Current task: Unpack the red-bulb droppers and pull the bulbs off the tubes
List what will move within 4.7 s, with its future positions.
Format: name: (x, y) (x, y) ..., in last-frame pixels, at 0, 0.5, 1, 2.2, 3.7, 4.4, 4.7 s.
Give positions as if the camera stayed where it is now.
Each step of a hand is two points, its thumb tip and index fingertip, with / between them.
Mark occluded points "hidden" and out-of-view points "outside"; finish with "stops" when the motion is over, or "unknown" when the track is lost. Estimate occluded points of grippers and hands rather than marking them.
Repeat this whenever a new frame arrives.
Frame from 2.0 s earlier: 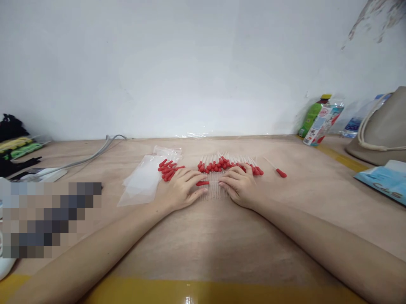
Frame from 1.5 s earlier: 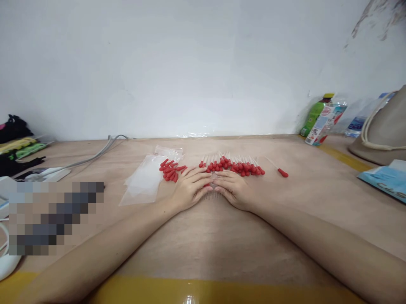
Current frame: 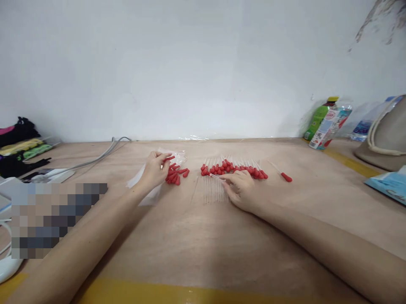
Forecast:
clear dropper tube: (218, 177) (188, 185) hidden hidden hidden hidden hidden
red rubber bulb: (204, 167) (204, 167) (204, 167) (199, 162) (212, 196) (208, 199) (187, 170)
clear dropper tube: hidden hidden hidden (210, 154) (217, 195) (220, 200) (229, 176)
left hand: (169, 161)/(173, 156) (171, 164)/(167, 165) (168, 161)/(167, 162) (195, 165)/(194, 168) (214, 197)/(217, 195) (210, 202)/(212, 201) (185, 172)/(188, 171)
right hand: (224, 182)/(218, 178) (187, 190)/(188, 191) (186, 204)/(193, 194) (229, 186)/(224, 177) (221, 198)/(215, 198) (227, 204)/(219, 201) (238, 183)/(231, 178)

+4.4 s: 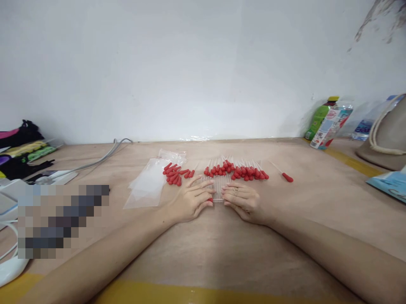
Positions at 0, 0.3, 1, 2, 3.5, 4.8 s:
red rubber bulb: (210, 200) (188, 171) (171, 169) hidden hidden hidden
clear dropper tube: (221, 201) (231, 177) (195, 190) hidden hidden hidden
red rubber bulb: hidden hidden hidden (190, 163) (212, 196) (176, 172)
clear dropper tube: hidden hidden hidden (200, 154) (218, 196) (198, 188)
left hand: (211, 203)/(214, 202) (187, 173)/(190, 172) (179, 168)/(175, 171) (193, 164)/(191, 165) (213, 197)/(217, 196) (185, 172)/(181, 171)
right hand: (229, 204)/(220, 202) (239, 184)/(232, 179) (198, 186)/(199, 186) (231, 185)/(229, 176) (224, 199)/(215, 198) (201, 186)/(198, 185)

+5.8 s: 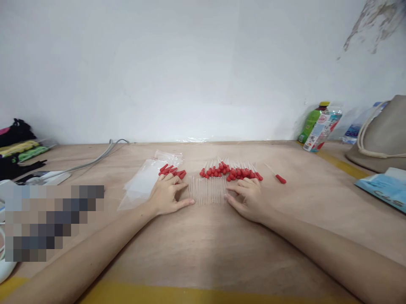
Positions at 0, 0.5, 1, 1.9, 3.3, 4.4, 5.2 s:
red rubber bulb: (203, 171) (203, 172) (193, 169) (205, 199) (183, 173) hidden hidden
clear dropper tube: hidden hidden (199, 162) (213, 200) (224, 191) hidden hidden
left hand: (193, 204)/(189, 186) (204, 172)/(197, 174) (192, 172)/(189, 176) (207, 202)/(209, 196) (180, 176)/(184, 173) (189, 175)/(188, 177) (185, 178)/(188, 175)
right hand: (227, 195)/(226, 192) (225, 192)/(235, 199) (223, 193)/(230, 197) (219, 202)/(214, 197) (231, 192)/(226, 188) (198, 199)/(203, 192) (220, 205)/(222, 199)

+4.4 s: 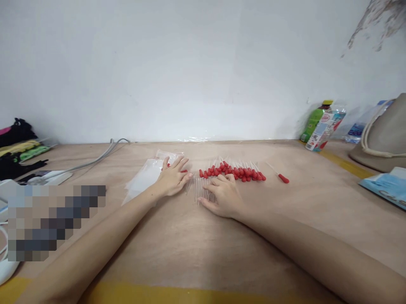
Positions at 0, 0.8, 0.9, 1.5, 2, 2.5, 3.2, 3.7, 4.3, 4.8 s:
red rubber bulb: hidden hidden hidden hidden hidden hidden hidden (197, 168) (200, 188) (207, 190)
clear dropper tube: hidden hidden hidden hidden hidden hidden hidden (210, 161) (217, 184) (215, 190)
left hand: (191, 175)/(190, 176) (187, 178)/(190, 174) (187, 175)/(190, 172) (190, 181)/(194, 181) (187, 186)/(183, 191) (190, 185)/(184, 192) (202, 170)/(196, 174) (197, 170)/(195, 170) (202, 190)/(202, 188) (208, 194)/(211, 186)
right hand: (200, 199)/(205, 192) (223, 205)/(224, 199) (223, 204)/(224, 199) (225, 202)/(225, 197) (221, 205)/(222, 197) (194, 210)/(204, 192) (227, 202)/(230, 188) (231, 193)/(232, 171) (226, 193)/(227, 171) (218, 192)/(213, 187)

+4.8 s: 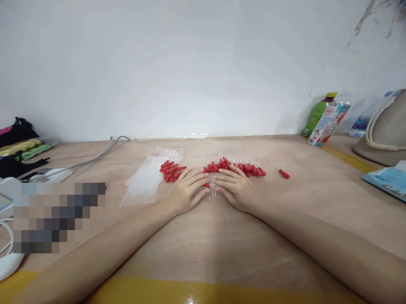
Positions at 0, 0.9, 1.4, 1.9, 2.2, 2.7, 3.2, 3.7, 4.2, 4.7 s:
red rubber bulb: (206, 186) (205, 194) (167, 153) (166, 163) hidden hidden hidden hidden hidden hidden
clear dropper tube: (214, 186) (214, 194) (222, 175) (210, 184) hidden hidden hidden hidden hidden hidden
red rubber bulb: hidden hidden (205, 170) (205, 170) (205, 170) (204, 169) (197, 174) (206, 189) (209, 192) (210, 195)
clear dropper tube: hidden hidden hidden hidden hidden hidden (206, 163) (220, 189) (216, 192) (216, 196)
left hand: (207, 189)/(210, 182) (203, 194)/(207, 194) (169, 157)/(171, 152) (172, 161)/(168, 163) (191, 167)/(187, 166) (209, 172)/(202, 173) (195, 178)/(193, 178) (201, 193)/(204, 191) (213, 196)/(213, 192) (211, 197)/(215, 196)
right hand: (217, 188)/(212, 183) (225, 196)/(217, 194) (230, 183)/(222, 176) (212, 182)/(209, 183) (203, 195)/(209, 185) (228, 192)/(230, 189) (231, 187)/(229, 171) (224, 195)/(218, 181) (221, 196)/(214, 190) (222, 199)/(216, 198)

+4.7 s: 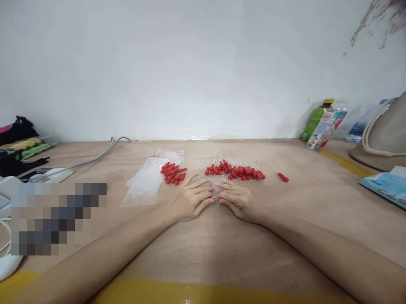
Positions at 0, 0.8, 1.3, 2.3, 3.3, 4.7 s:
red rubber bulb: (211, 197) (176, 163) (176, 172) hidden hidden hidden
clear dropper tube: (216, 198) (223, 179) (213, 187) hidden hidden hidden
red rubber bulb: hidden (208, 171) (208, 171) (208, 169) (210, 191) (210, 199)
clear dropper tube: hidden hidden hidden hidden (223, 191) (218, 199)
left hand: (212, 199)/(215, 198) (177, 166)/(181, 161) (182, 172)/(179, 172) (210, 171)/(204, 173) (204, 193)/(204, 190) (211, 200)/(213, 201)
right hand: (222, 201)/(216, 200) (231, 187)/(224, 181) (215, 182)/(212, 182) (211, 199)/(211, 185) (225, 193)/(221, 187) (226, 201)/(221, 201)

